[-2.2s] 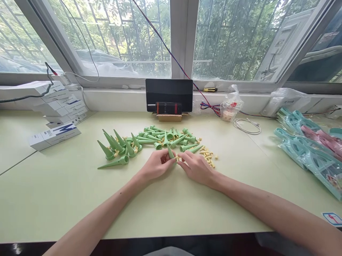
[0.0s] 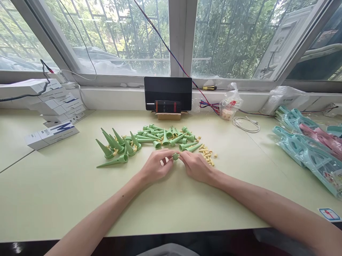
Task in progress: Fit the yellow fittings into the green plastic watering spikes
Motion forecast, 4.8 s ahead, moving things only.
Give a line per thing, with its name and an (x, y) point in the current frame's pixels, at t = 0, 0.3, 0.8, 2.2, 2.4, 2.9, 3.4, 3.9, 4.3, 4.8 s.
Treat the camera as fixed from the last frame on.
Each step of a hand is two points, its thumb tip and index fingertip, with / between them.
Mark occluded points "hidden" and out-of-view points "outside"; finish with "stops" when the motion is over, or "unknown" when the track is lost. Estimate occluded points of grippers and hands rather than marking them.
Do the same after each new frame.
green plastic watering spike: (175, 157) (176, 157) (176, 158) (177, 165) (177, 166) (177, 166) (175, 164) (177, 163) stops
small yellow fitting: (178, 155) (179, 156) hidden hidden hidden hidden (181, 156) (183, 154) (185, 152) (186, 153)
left hand: (172, 160)/(181, 156) (173, 156)/(180, 158) (175, 153)/(175, 163) (180, 159)/(178, 156) (180, 160)/(176, 161) (180, 160)/(179, 153) (178, 156)/(181, 150) (178, 156)/(179, 151) (179, 156)/(180, 149) (180, 156)/(180, 148)
right hand: (181, 158)/(180, 160) (182, 158)/(182, 162) (183, 158)/(182, 163) (184, 158)/(183, 163) (184, 159)/(183, 164) (183, 157)/(183, 162) (183, 156)/(184, 162) (185, 154)/(185, 161) (186, 152)/(189, 161) (187, 149)/(191, 161)

